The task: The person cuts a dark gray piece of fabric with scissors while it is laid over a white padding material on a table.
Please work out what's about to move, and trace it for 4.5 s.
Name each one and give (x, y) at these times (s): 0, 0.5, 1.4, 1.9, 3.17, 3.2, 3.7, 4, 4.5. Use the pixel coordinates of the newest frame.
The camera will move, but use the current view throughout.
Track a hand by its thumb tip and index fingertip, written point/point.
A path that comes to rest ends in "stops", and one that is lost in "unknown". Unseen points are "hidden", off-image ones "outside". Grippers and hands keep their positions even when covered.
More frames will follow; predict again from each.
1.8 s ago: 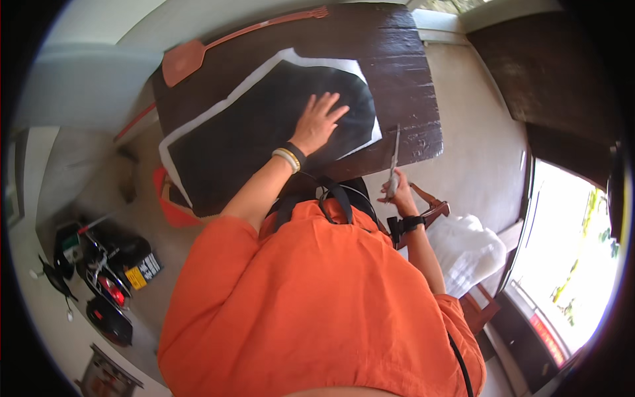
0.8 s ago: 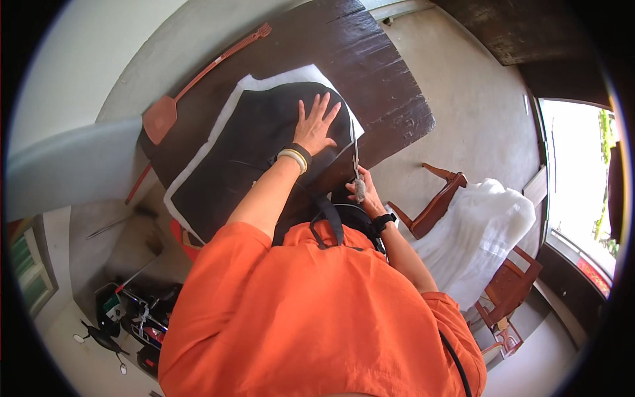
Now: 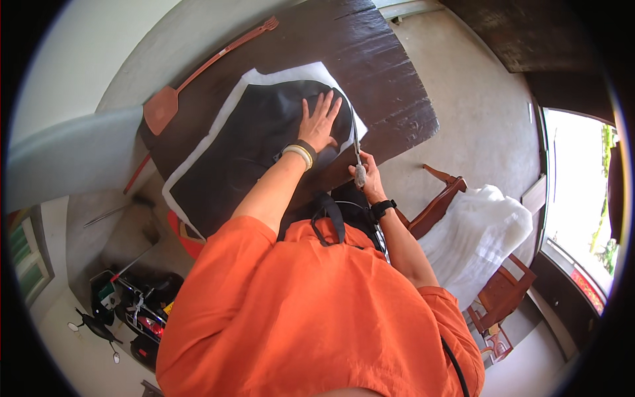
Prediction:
metal scissors: (358, 157) (367, 144) (367, 92) (364, 91) (337, 76) (337, 75) (330, 75) (328, 77) (322, 79)
right hand: (348, 166)/(358, 151) (359, 154)/(366, 139) (370, 101)/(359, 92) (366, 101)/(361, 90) (340, 84)/(330, 74) (340, 84)/(331, 73) (332, 88)/(323, 75) (332, 87)/(323, 76) (324, 92)/(318, 78)

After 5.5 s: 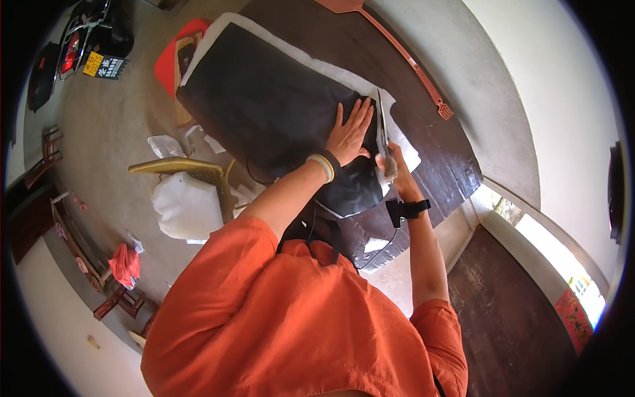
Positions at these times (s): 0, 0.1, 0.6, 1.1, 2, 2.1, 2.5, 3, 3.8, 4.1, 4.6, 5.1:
metal scissors: (386, 145) (385, 143) (384, 133) (387, 135) (376, 154) (366, 146) (380, 151) (379, 156) (377, 151) (389, 151) (420, 162) (419, 149)
right hand: (375, 155)/(384, 140) (375, 151)/(386, 136) (373, 138)/(384, 128) (372, 142)/(396, 130) (366, 147)/(392, 150) (354, 138)/(379, 139) (360, 147)/(386, 149) (362, 150)/(389, 154) (361, 145)/(386, 145) (372, 151)/(394, 144) (410, 172)/(421, 149) (418, 168)/(416, 142)

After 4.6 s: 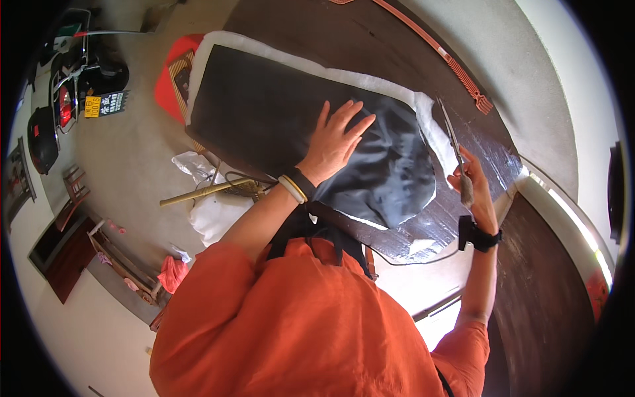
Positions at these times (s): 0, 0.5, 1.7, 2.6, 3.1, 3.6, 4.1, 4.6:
metal scissors: (459, 164) (456, 147) (444, 124) (436, 116) (464, 132) (401, 215) (409, 227) (415, 205)
dark gray fabric with white padding: (310, 129) (310, 129) (310, 129) (310, 129) (310, 129) (310, 129) (328, 125) (329, 122)
left hand: (356, 135)/(373, 115) (378, 152)/(387, 114) unknown
right hand: (449, 177)/(459, 148) (457, 168)/(453, 139) (447, 145)/(437, 115) (440, 140)/(428, 107) (462, 157)/(463, 128) (392, 235)/(403, 207) (393, 217)/(419, 226) (400, 199)/(422, 204)

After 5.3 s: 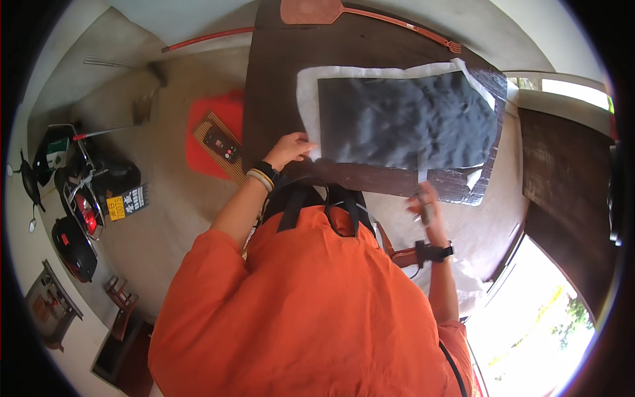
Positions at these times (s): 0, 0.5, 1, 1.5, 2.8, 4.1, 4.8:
metal scissors: (424, 194) (335, 190) (330, 181) (329, 179) (322, 152) (317, 114) (320, 115)
left hand: (315, 141)/(311, 139) (322, 147)/(320, 150) (322, 147)/(320, 151) (320, 148)/(318, 152) (315, 127)/(314, 132) (314, 131)/(315, 135) (314, 131)/(314, 137)
right hand: (418, 199)/(422, 181) (333, 200)/(334, 184) (323, 195)/(326, 178) (326, 191)/(328, 177) (317, 165)/(323, 153) (310, 135)/(319, 117) (306, 133)/(321, 117)

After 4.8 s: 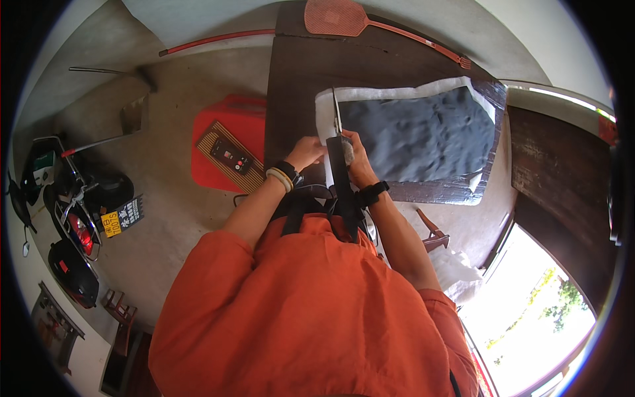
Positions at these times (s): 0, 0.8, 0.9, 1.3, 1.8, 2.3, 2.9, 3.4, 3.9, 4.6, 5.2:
metal scissors: (339, 129) (340, 131) (341, 132) (339, 139) (341, 146) (393, 148) (447, 184) (461, 160) (432, 201) (360, 204) (363, 199)
dark gray fabric with white padding: (417, 134) (420, 136) (420, 136) (420, 136) (420, 136) (420, 136) (418, 136) (430, 126) (441, 139) (437, 146) (437, 145)
white padding strip: (325, 131) (316, 136) (303, 138) (249, 188) (281, 201) hidden hidden hidden hidden hidden hidden
left hand: (330, 143)/(329, 148) (317, 151)/(316, 152) (306, 154)/(305, 154) (260, 195)/(260, 197) (250, 222)/(233, 227) (322, 102)/(313, 86) (345, 105)/(335, 92) (362, 150)/(348, 142) (373, 163)/(368, 157) (369, 167)/(361, 166) (369, 169)/(362, 170)
right hand: (328, 148)/(339, 130) (329, 144)/(340, 129) (329, 145)/(340, 129) (329, 147)/(335, 132) (335, 159)/(338, 141) (381, 155)/(392, 141) (442, 179)/(442, 183) (461, 150)/(462, 151) (427, 202)/(431, 194) (354, 212)/(354, 198) (361, 202)/(358, 196)

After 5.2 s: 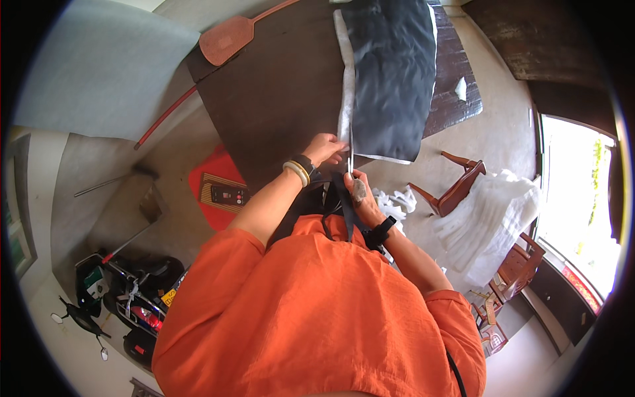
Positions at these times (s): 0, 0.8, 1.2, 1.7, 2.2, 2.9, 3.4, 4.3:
metal scissors: (352, 171) (351, 175) (350, 158) (347, 151) (347, 134) (348, 121) (350, 117) (351, 112)
dark gray fabric with white padding: (390, 77) (389, 76) (389, 76) (387, 75) (385, 70) (385, 65) (383, 65) (379, 64)
left hand: (346, 140)/(343, 145) (339, 138)/(337, 142) (339, 140)/(337, 144) (335, 142)/(333, 143) (335, 145)/(332, 148) (332, 148)/(327, 151) (332, 151)/(328, 154) (330, 160)/(326, 162)
right hand: (347, 174)/(350, 170) (350, 179)/(346, 179) (346, 162)/(342, 160) (339, 156)/(344, 151) (342, 135)/(340, 134) (342, 125)/(343, 124) (338, 119)/(348, 115) (348, 113)/(346, 117)

